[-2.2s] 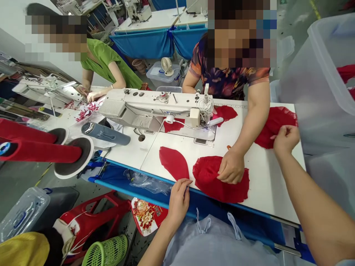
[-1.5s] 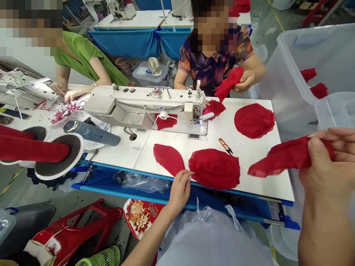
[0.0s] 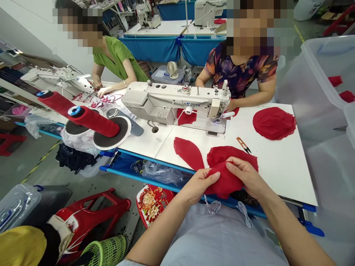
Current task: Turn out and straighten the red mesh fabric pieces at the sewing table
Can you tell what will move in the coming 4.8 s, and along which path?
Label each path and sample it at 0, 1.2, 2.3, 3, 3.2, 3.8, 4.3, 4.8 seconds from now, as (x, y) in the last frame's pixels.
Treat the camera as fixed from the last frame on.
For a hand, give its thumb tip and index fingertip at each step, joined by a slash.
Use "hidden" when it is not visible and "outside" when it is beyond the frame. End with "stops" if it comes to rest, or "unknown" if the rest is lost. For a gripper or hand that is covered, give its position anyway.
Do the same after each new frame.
red mesh fabric piece: (224, 180) (213, 176) (206, 182) (212, 176) (211, 174) (204, 173) stops
left hand: (221, 173)/(227, 176) (205, 160)/(207, 160) (200, 153)/(199, 159) (196, 157)/(199, 158) (199, 159)/(203, 161) (190, 155)/(192, 156) (190, 150)/(191, 151) (190, 150)/(191, 151)
right hand: (227, 166)/(226, 169) (213, 181)/(210, 179) (202, 186)/(213, 196) (218, 169)/(211, 164) (215, 167)/(209, 164) (205, 172)/(201, 166) (202, 176)/(203, 180) (202, 175)/(204, 181)

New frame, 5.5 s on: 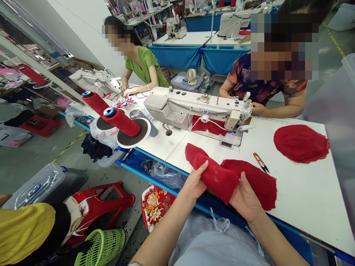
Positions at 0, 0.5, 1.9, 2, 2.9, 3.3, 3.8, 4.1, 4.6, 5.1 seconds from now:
red mesh fabric piece: (218, 180) (217, 183) (225, 181) (229, 179) (206, 188) (208, 186) (211, 190) (210, 188) (205, 188) (203, 189)
left hand: (209, 161)/(210, 162) (212, 164)/(209, 165) (212, 168)/(213, 173) (211, 175)/(210, 173) (198, 173)/(201, 173) (196, 172)/(200, 172) (196, 172)/(203, 173) (196, 172)/(204, 173) (197, 173)/(206, 173) (197, 172)/(207, 173)
right hand: (237, 173)/(223, 171) (221, 179)/(216, 174) (235, 181)/(227, 183) (233, 180)/(226, 178) (223, 182)/(216, 177) (221, 171)/(221, 173) (222, 171)/(223, 173) (221, 170)/(221, 168) (218, 175)/(217, 178) (216, 176)/(215, 177)

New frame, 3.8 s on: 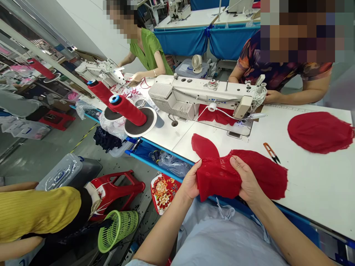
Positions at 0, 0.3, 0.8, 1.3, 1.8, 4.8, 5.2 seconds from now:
red mesh fabric piece: (218, 177) (217, 176) (212, 176) (210, 177) (212, 175) (196, 194) (228, 185)
left hand: (203, 161)/(210, 162) (203, 161)/(211, 161) (204, 162)/(213, 162) (204, 161)/(214, 162) (205, 163)/(212, 162) (201, 183)/(202, 184) (232, 173)/(230, 172)
right hand: (230, 159)/(231, 161) (229, 158)/(229, 157) (226, 163)/(225, 166) (224, 164)/(222, 165) (231, 160)/(230, 163) unknown

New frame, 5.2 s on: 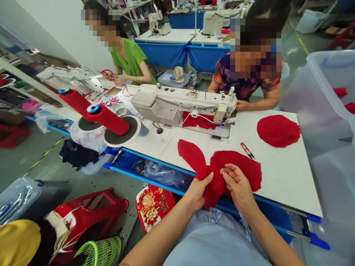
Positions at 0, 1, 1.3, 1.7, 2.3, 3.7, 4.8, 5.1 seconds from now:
red mesh fabric piece: (214, 185) outside outside outside outside hidden hidden hidden
red mesh fabric piece: (278, 131) (278, 131) (278, 131) (278, 131) (276, 127) (220, 171) (211, 176) (206, 174)
left hand: (215, 173)/(214, 172) (238, 179)/(241, 175) (238, 177)/(238, 177) (223, 173)/(220, 172) unknown
right hand: (223, 172)/(225, 167) outside unknown

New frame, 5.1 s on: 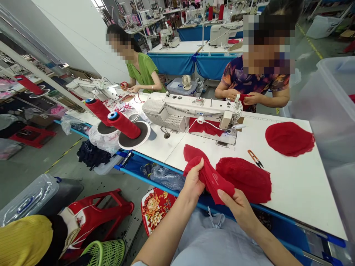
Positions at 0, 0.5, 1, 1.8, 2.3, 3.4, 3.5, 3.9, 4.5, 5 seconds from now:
red mesh fabric piece: (212, 180) (211, 177) (207, 177) (210, 181) (205, 180) (210, 180) (213, 177) (212, 186) (211, 194) (211, 185)
left hand: (203, 159)/(205, 161) (204, 157)/(204, 159) (202, 156)/(201, 159) (211, 164)/(210, 168) (203, 161)/(204, 167) (213, 169)/(216, 173) (218, 172)/(219, 177) (211, 170)/(211, 173) (209, 165)/(210, 174) (209, 171)/(213, 176)
right hand: (218, 190)/(220, 201) (227, 174)/(230, 191) (215, 191)/(223, 205) (220, 177)/(222, 181) (218, 183)/(221, 192) (216, 197)/(217, 191) (215, 191)/(218, 186) (221, 187)/(230, 199) (212, 197)/(223, 210) (217, 180)/(222, 190)

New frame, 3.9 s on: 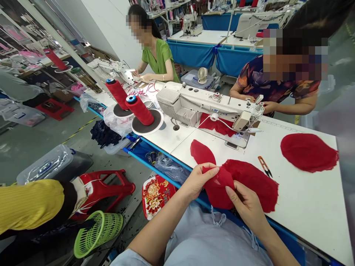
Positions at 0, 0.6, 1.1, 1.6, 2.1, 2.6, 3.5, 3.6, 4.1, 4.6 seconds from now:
red mesh fabric piece: (219, 185) (217, 193) (216, 184) (227, 192) (238, 191) (238, 188) (251, 183) stops
red mesh fabric piece: (309, 152) (309, 152) (309, 152) (309, 152) (309, 152) (309, 152) (309, 152) (309, 152) (306, 147) (325, 149)
left hand: (220, 169)/(219, 173) (219, 164)/(217, 173) (217, 170)/(219, 175) (239, 204)/(237, 195) (222, 173)/(217, 178) (225, 162)/(227, 171) (235, 165)/(240, 161) (235, 166)/(240, 162) (216, 176)/(218, 170) (227, 174)/(233, 169)
right hand: (228, 189)/(235, 202) (217, 196)/(226, 210) (224, 181)/(227, 191) (233, 180)/(226, 178) (264, 188)/(257, 180) (268, 191)/(261, 176) (285, 183)/(288, 176) (287, 178)/(289, 172) (312, 145)/(313, 145) outside

